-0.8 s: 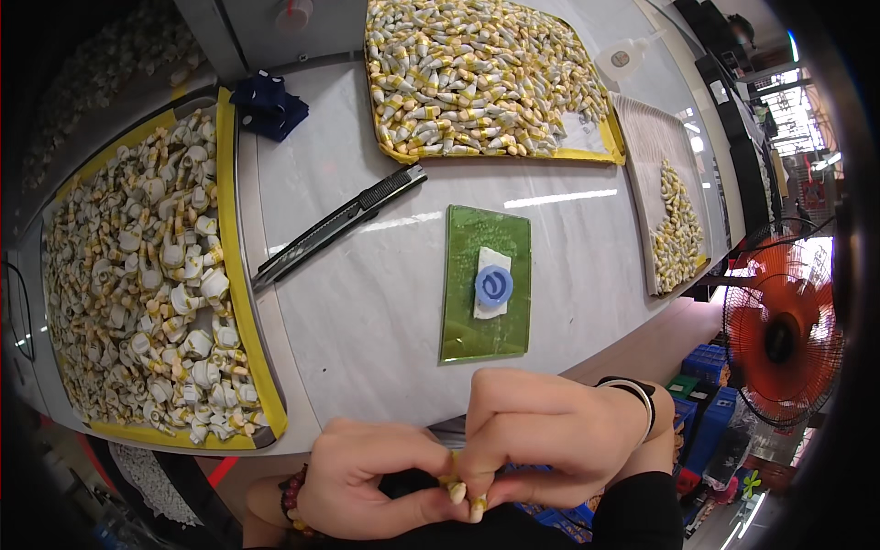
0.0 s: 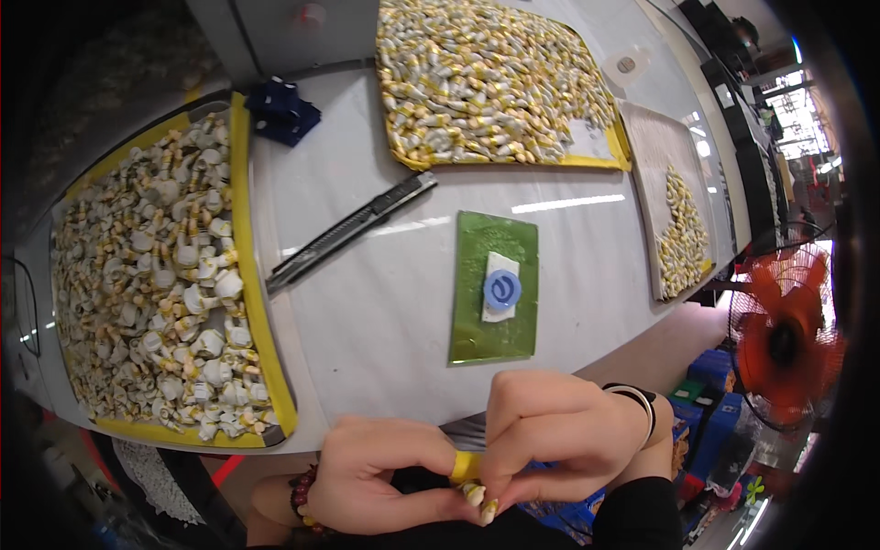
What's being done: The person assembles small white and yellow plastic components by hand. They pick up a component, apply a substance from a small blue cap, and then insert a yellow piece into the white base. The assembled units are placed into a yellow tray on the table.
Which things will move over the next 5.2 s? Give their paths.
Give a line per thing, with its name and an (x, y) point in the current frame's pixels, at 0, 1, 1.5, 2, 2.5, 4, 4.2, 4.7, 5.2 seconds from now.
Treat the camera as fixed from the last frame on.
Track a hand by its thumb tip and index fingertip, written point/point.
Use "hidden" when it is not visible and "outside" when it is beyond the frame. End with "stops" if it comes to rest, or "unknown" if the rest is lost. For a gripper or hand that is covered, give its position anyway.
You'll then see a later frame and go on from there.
white plastic base with socket: hidden hidden hidden (414, 529) (424, 495) (461, 483) (471, 484) (437, 469) (426, 471)
small white and yellow plastic limb piece: hidden hidden hidden (561, 261) (512, 297) (480, 498) (493, 496) (453, 488) (441, 492)
left hand: (475, 507)/(472, 477) (104, 113)/(98, 92) (395, 547)/(425, 521) outside/(446, 514) (400, 523)/(439, 476) (470, 501)/(463, 458) (477, 501)/(469, 452) (422, 510)/(426, 431) (424, 507)/(427, 436)
right hand: (490, 505)/(484, 488) (597, 416)/(613, 403) (583, 145)/(577, 132) (577, 266)/(580, 245) (547, 307)/(532, 293) (516, 477)/(500, 480) (526, 478)/(514, 488) (687, 209)/(688, 193) (671, 206)/(675, 202)

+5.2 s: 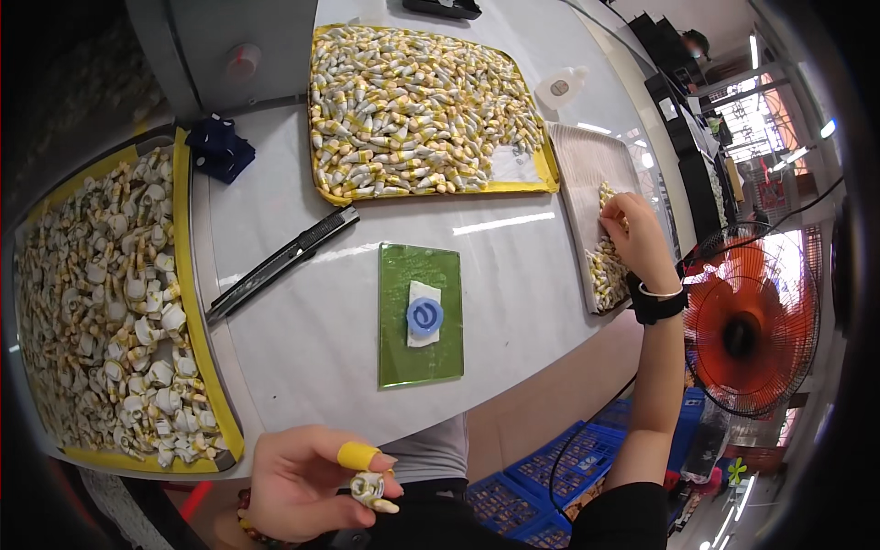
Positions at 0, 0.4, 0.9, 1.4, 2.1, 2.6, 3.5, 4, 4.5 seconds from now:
white plastic base with socket: (367, 487) (350, 498) (352, 511) (347, 523) (385, 505) (392, 509) (379, 489) (397, 492) (404, 496)
small white and yellow plastic limb piece: (384, 506) (368, 520) (369, 533) (367, 547) (415, 517) (422, 520) (365, 500) (395, 500) (408, 486)
small white and yellow plastic limb piece: hidden hidden hidden (437, 322) (423, 490) (412, 499) (387, 512) (414, 519) (423, 507)
left hand: (368, 520)/(365, 454) (358, 534)/(358, 470) (356, 545)/(363, 488) outside/(349, 491) (396, 515)/(388, 478) (404, 510)/(391, 491) (387, 508)/(388, 468) (399, 517)/(405, 494) (408, 507)/(401, 473)
right hand: (607, 220)/(611, 215) (609, 216)/(610, 209) (514, 340)/(503, 332) (468, 326)/(454, 318) (425, 470)/(450, 480) (418, 491)/(433, 489) (425, 496)/(414, 481) (412, 518)/(406, 500) (423, 507)/(414, 489)

